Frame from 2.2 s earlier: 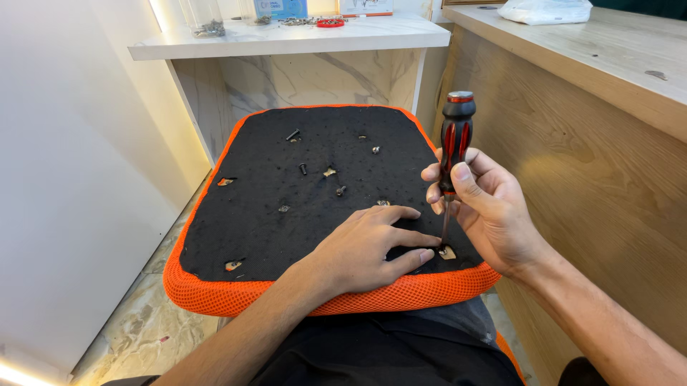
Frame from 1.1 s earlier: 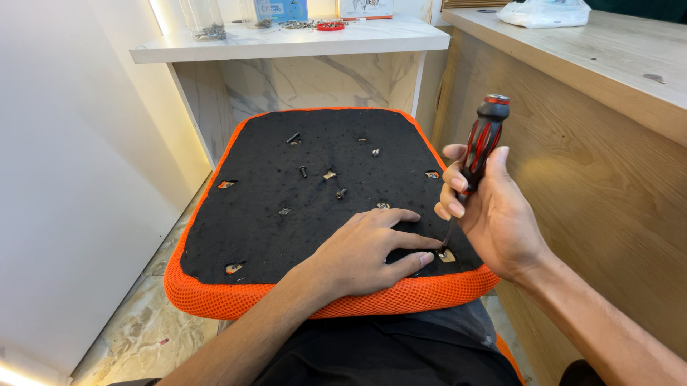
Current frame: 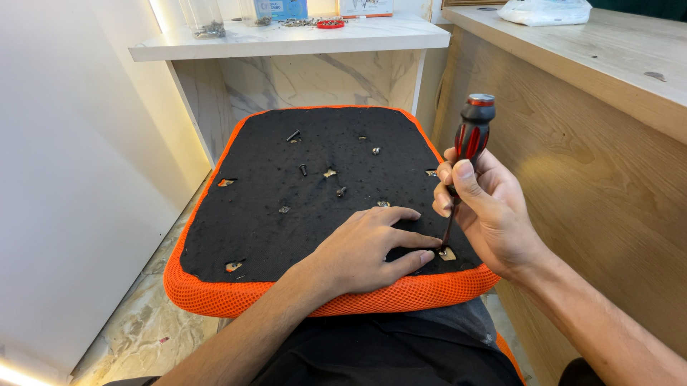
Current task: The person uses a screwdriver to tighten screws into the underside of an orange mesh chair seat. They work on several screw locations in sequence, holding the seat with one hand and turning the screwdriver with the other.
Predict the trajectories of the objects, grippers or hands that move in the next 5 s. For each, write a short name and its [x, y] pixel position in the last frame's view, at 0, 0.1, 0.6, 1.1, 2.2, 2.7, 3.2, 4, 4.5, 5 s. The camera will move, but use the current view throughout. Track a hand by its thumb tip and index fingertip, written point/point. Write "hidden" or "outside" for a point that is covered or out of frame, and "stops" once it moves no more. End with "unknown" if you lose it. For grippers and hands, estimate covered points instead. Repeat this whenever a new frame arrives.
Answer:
red and black screwdriver: [465, 161] [471, 158] [469, 162] [464, 166] [463, 168] [467, 162] [464, 163] [456, 167] [460, 166] [453, 170]
right hand: [467, 163]/[447, 159] [473, 153]/[446, 156] [477, 154]/[443, 156] [488, 156]/[439, 153] [479, 155]/[443, 158] [478, 153]/[450, 151] [470, 156]/[451, 154] [475, 158]/[438, 158] [475, 158]/[443, 161] [470, 163]/[437, 166]

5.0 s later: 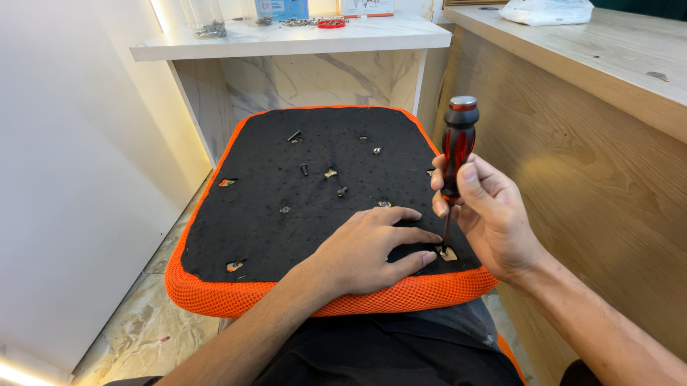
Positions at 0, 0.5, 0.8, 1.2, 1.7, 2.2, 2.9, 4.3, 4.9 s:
red and black screwdriver: [453, 169] [465, 166] [469, 167] [490, 168] [475, 163] [463, 164] [461, 166] [461, 166] [455, 167]
right hand: [471, 163]/[437, 166] [490, 153]/[450, 157] [492, 154]/[446, 155] [477, 155]/[460, 154] [465, 160]/[450, 160] [475, 157]/[445, 157] [474, 168]/[441, 148] [481, 164]/[439, 152] [471, 156]/[440, 156]

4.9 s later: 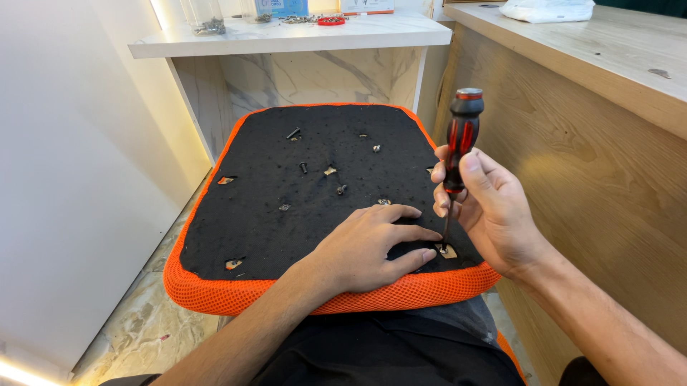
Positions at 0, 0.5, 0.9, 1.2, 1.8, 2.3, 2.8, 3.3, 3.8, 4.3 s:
red and black screwdriver: [455, 164] [450, 164] [480, 165] [460, 163] [456, 161] [455, 163] [466, 163] [474, 158] [472, 161] [480, 182]
right hand: [471, 153]/[440, 153] [460, 162]/[436, 161] [496, 143]/[437, 147] [480, 154]/[439, 153] [458, 162]/[439, 165] [446, 170]/[439, 165] [481, 149]/[448, 151] [472, 152]/[457, 151] [483, 151]/[456, 156] [486, 162]/[466, 177]

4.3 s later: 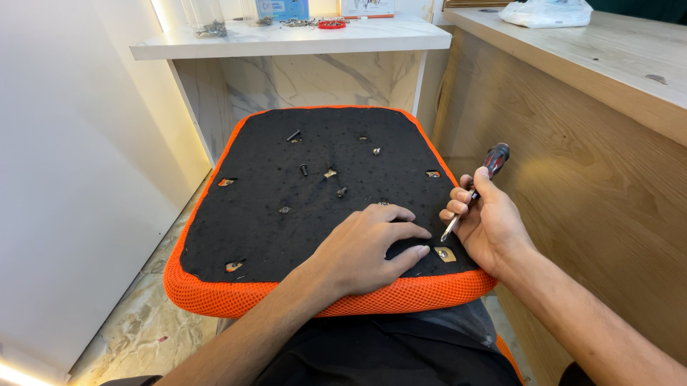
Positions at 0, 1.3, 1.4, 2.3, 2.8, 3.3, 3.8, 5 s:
red and black screwdriver: [479, 187] [457, 189] [457, 187] [449, 195] [433, 189] [404, 190] [386, 195] [377, 198]
orange mesh chair seat: [328, 205] [340, 209] [339, 208] [341, 209] [345, 210] [371, 214] [367, 213] [362, 216]
black screw: [304, 169] hidden hidden hidden hidden hidden [255, 227] [279, 267]
left hand: [423, 256]/[423, 239] [328, 183]/[317, 166] [326, 179]/[316, 164] [278, 191]/[275, 187] [242, 199]/[249, 204] [276, 209]/[272, 218] [257, 235]/[255, 230] [271, 269]/[272, 257]
right hand: [485, 168]/[465, 182] [469, 163]/[445, 194] [468, 162]/[445, 194] [450, 172]/[439, 201] [429, 171]/[422, 197] [401, 169]/[389, 196] [383, 177]/[373, 206] [370, 185]/[365, 211]

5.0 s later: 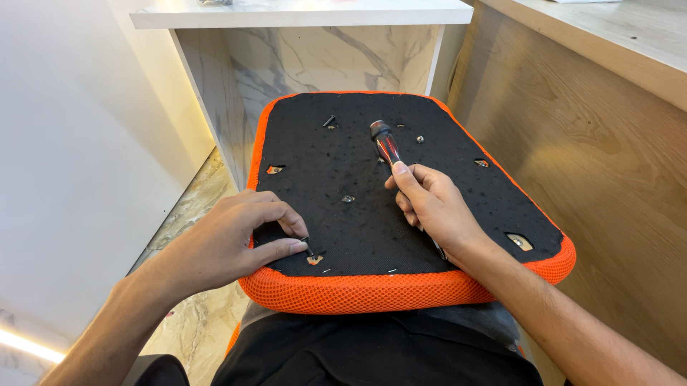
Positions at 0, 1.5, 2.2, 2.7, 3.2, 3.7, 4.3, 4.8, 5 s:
red and black screwdriver: [403, 178] [354, 152] [363, 149] [376, 152] [354, 147] [324, 143] [300, 143] [307, 143] [307, 140]
black screw: [308, 248] [318, 243] [323, 243] [327, 239] hidden hidden hidden [316, 247] [314, 243]
left hand: [297, 249]/[296, 237] [324, 256]/[313, 236] [325, 255]/[323, 233] [324, 253]/[323, 238] [323, 253]/[322, 240] [324, 256]/[316, 253] [325, 256]/[312, 246] [327, 255]/[321, 243] [322, 252]/[320, 236]
right hand: [397, 165]/[388, 191] [358, 146]/[334, 141] [363, 155]/[338, 141] [372, 159]/[356, 138] [341, 157]/[333, 146] [331, 153]/[295, 144] [289, 158]/[298, 122] [284, 132]/[288, 26] [293, 134]/[286, 24]

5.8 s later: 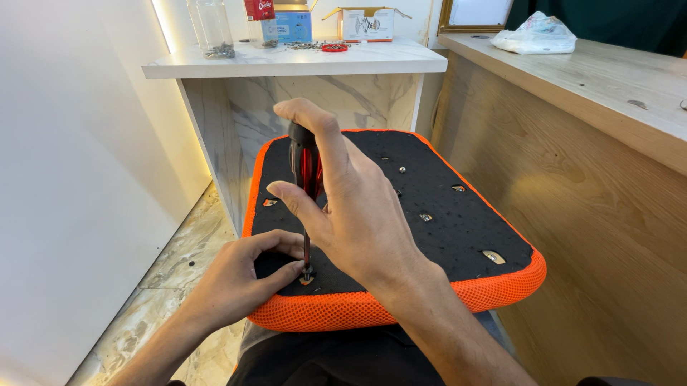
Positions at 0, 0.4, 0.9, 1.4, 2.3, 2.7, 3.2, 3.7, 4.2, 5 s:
red and black screwdriver: [306, 191] [312, 189] [307, 193] [298, 186] [307, 197] [303, 203] [313, 195] [283, 193] [306, 190] [281, 187]
black screw: [307, 272] [306, 272] [308, 272] [304, 273] [305, 278] [301, 280] [299, 278] [295, 272] [291, 267] [288, 270]
left hand: [299, 266]/[306, 242] [297, 271]/[307, 248] [309, 281]/[309, 263] [290, 265]/[284, 204] [321, 228]/[307, 205] [311, 226]/[297, 218] [292, 243]/[236, 219] [293, 262]/[257, 234] [260, 254]/[246, 222] [255, 250]/[247, 255]
right hand: [276, 190]/[294, 108] [285, 194]/[308, 110] [274, 191]/[297, 109] [282, 188]/[284, 102] [280, 198]/[295, 113] [275, 202]/[299, 116] [297, 201]/[321, 114] [271, 203]/[268, 119] [290, 200]/[310, 113] [255, 204]/[272, 97]

